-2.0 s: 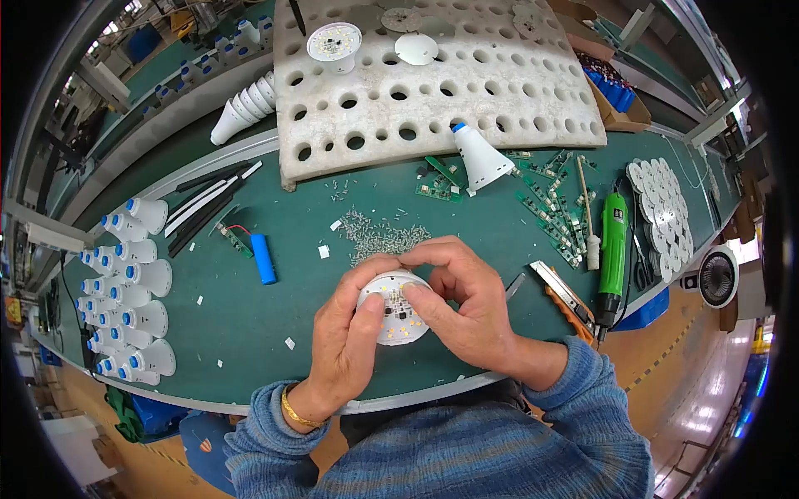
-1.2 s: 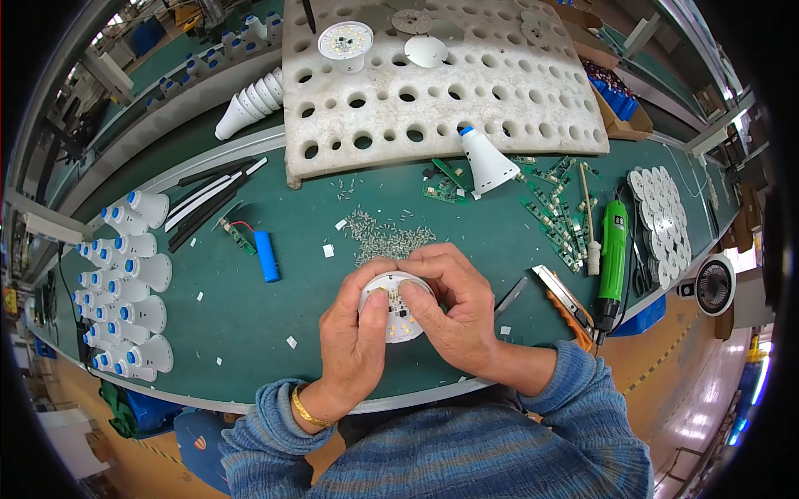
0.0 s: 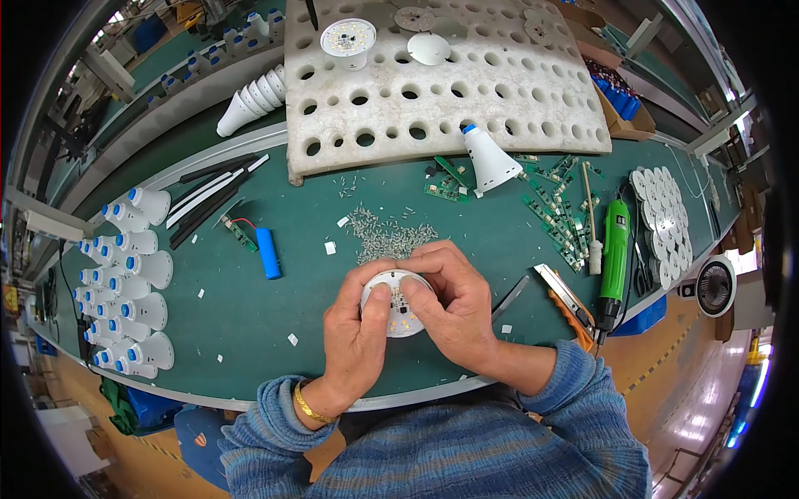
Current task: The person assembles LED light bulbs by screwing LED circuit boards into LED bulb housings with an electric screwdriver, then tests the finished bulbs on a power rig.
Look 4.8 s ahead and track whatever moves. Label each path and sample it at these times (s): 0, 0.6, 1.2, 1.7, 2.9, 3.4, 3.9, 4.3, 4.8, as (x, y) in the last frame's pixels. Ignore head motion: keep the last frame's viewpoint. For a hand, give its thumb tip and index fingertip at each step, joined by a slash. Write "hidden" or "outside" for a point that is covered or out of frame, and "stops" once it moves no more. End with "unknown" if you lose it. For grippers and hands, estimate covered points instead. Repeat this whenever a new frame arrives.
white LED bulb housing with circuit board: (397, 303) (396, 304) (395, 306) (396, 306) (399, 303) (399, 305) (398, 301) (391, 283) (389, 288)
left hand: (381, 288)/(391, 267) (381, 287)/(391, 268) (381, 289)/(391, 270) (382, 288)/(395, 273) (382, 284)/(401, 264) (387, 286)/(399, 266) (382, 280)/(398, 262) (362, 266)/(395, 257) (362, 269)/(383, 244)
right hand: (406, 285)/(404, 266) (405, 286)/(404, 270) (403, 288)/(401, 275) (399, 288)/(403, 275) (405, 281)/(407, 272) (404, 286)/(407, 274) (405, 274)/(408, 265) (402, 253)/(396, 250) (397, 260)/(391, 249)

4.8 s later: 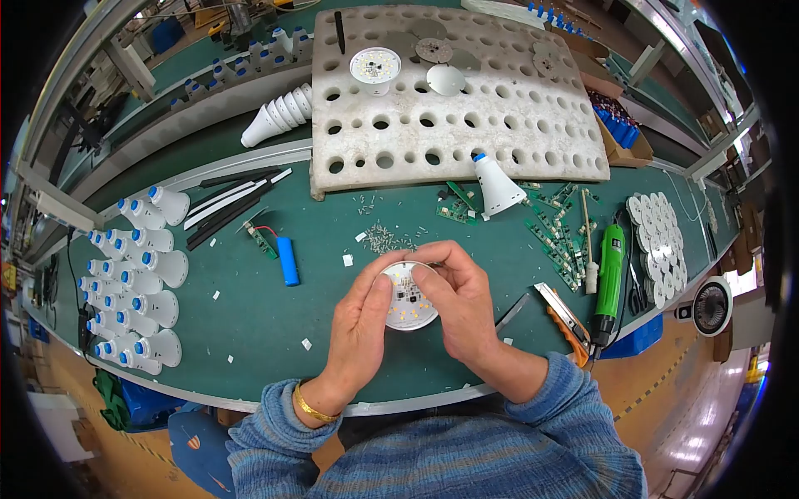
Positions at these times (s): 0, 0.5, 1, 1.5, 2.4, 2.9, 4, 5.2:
white LED bulb housing with circuit board: (407, 296) (407, 298) (401, 287) (410, 294) (416, 328) (420, 324) stops
black tweezers: (509, 314) (509, 314) (509, 314) (509, 314) (496, 334) (499, 298) (510, 283) (507, 300)
left hand: (384, 277)/(403, 256) (385, 279)/(403, 261) (376, 271)/(390, 248) (420, 311)/(406, 260) (432, 367)/(430, 300) (439, 359)/(434, 298) (442, 352)/(433, 292) (445, 353)/(433, 298)
right hand: (416, 271)/(410, 261) (425, 277)/(412, 261) (438, 266)/(416, 253) (434, 271)/(421, 248) (507, 331)/(502, 308) (510, 310)/(498, 289) (485, 291)/(476, 288) (459, 304)/(465, 284)

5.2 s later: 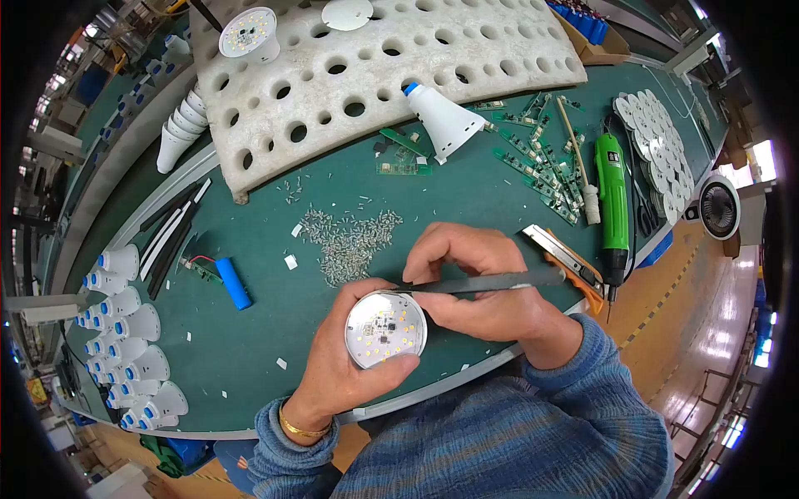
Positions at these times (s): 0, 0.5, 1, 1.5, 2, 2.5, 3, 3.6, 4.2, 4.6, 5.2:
white LED bulb housing with circuit board: (385, 329) (386, 334) (394, 340) (397, 350) (395, 349) (398, 351) (405, 352) (407, 354) (403, 351) (391, 353) (378, 363)
black tweezers: (481, 283) (476, 289) (479, 272) (492, 282) (498, 294) (497, 292) (497, 287) (491, 277) (521, 325) (489, 300) (365, 312)
left hand: (415, 362)/(389, 290) (415, 367)/(389, 295) (423, 375)/(400, 296) (426, 384)/(405, 305) (422, 377)/(405, 308) (425, 379)/(408, 310) (419, 370)/(410, 307) (423, 369)/(413, 312) (420, 367)/(411, 313) (405, 370)/(389, 288) (389, 374)/(345, 252)
right hand: (416, 301)/(417, 275) (411, 318)/(392, 253) (402, 313)/(399, 282) (414, 317)/(416, 304) (408, 328)/(415, 310) (413, 328)/(418, 313) (412, 327)/(416, 308) (420, 319)/(419, 307) (432, 357)/(437, 330) (419, 285)/(417, 273) (363, 352)/(369, 327)

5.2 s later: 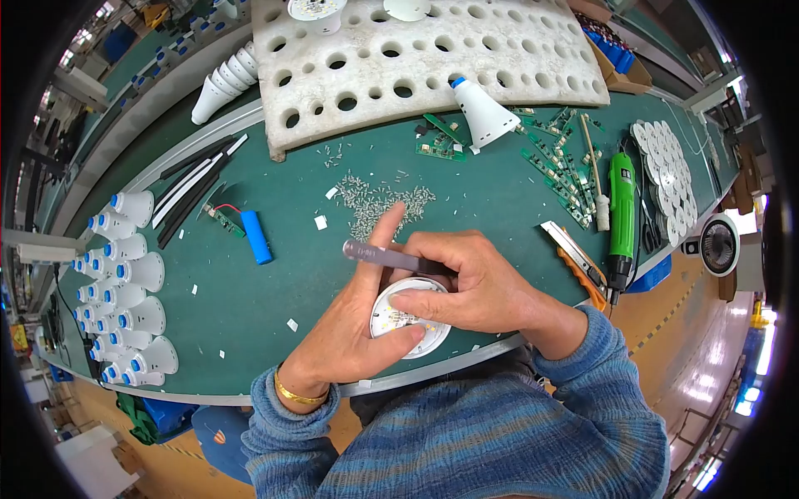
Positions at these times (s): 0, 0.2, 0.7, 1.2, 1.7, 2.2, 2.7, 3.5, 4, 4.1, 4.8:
white LED bulb housing with circuit board: (411, 318) (409, 318) (414, 277) (401, 276) (405, 278) (404, 277) (404, 275) (406, 266) (402, 278) (404, 276) (385, 295)
black tweezers: (409, 262) (409, 260) (462, 215) (458, 215) (459, 212) (460, 215) (453, 212) (438, 201) (444, 219) (445, 214) (507, 248)
left hand: (419, 331)/(392, 209) (418, 334)/(395, 209) (412, 286)/(385, 207) (379, 268)/(392, 227) (382, 264)/(400, 232) (381, 263)/(403, 233) (379, 258)/(401, 232) (363, 246)/(395, 221) (386, 259)/(401, 232) (383, 254)/(402, 228) (335, 246)/(377, 245)
right hand: (399, 305)/(405, 282) (400, 306)/(393, 283) (423, 250)/(414, 237) (410, 253)/(408, 235) (409, 253)/(411, 240) (405, 254)/(412, 240) (407, 251)/(413, 237) (417, 235)/(408, 225) (414, 251)/(412, 237) (414, 247)/(413, 235) (529, 268)/(541, 243)

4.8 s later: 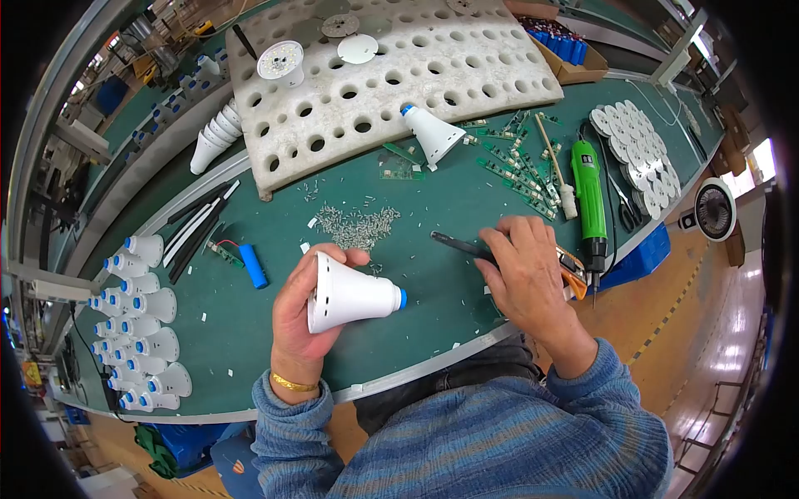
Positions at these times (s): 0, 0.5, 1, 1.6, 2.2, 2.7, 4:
white LED bulb housing with circuit board: (350, 294) (362, 301) (352, 261) (363, 271) (381, 286) (333, 269) (317, 266)
green electric screwdriver: (589, 203) (589, 203) (589, 203) (589, 203) (590, 202) (640, 218) (485, 166)
left hand: (305, 258)/(338, 254) (302, 271)/(352, 251) (357, 298)/(333, 213) (387, 318)/(338, 219) (395, 314)/(351, 222) (349, 318)/(338, 230) (350, 301)/(321, 228)
right hand: (486, 261)/(491, 236) (387, 328)/(387, 286) (382, 299)/(387, 264) (395, 303)/(384, 261) (589, 212)/(606, 187) (650, 227)/(632, 201) (506, 162)/(475, 111)

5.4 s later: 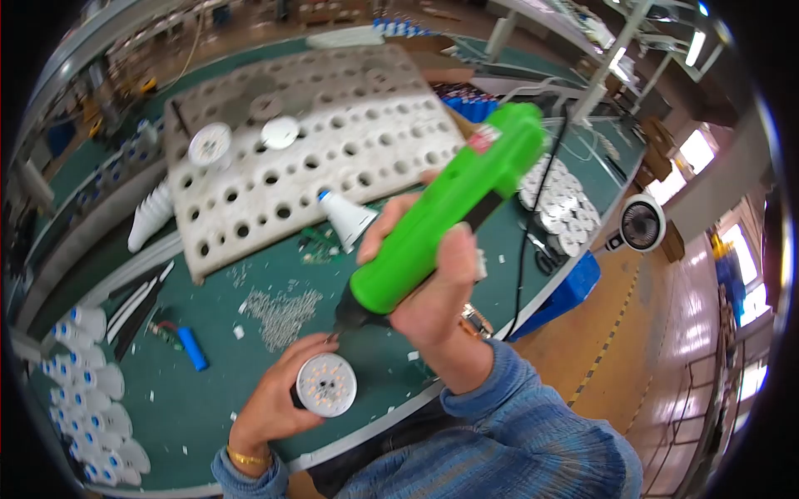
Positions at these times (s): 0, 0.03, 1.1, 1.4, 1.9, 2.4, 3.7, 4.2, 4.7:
white LED bulb housing with circuit board: (326, 384) (325, 384) (325, 383) (316, 372) (316, 373) (317, 374) (293, 362) (306, 372) (324, 382)
green electric screwdriver: (439, 215) (444, 211) (434, 235) (463, 248) (448, 251) (434, 257) (378, 244) (415, 239) (434, 245)
left hand: (329, 413)/(336, 351) (329, 414)/(336, 351) (330, 414)/(335, 351) (325, 403)/(324, 341) (326, 404)/(322, 345) (327, 403)/(322, 346) (308, 390)/(293, 334) (316, 401)/(314, 343) (328, 414)/(336, 352)
right hand: (464, 225)/(420, 172) (461, 226)/(421, 173) (487, 221)/(429, 174) (547, 242)/(471, 174) (527, 262)/(447, 180) (496, 268)/(429, 190) (374, 261)/(376, 205) (450, 241)/(412, 190) (499, 237)/(440, 184)

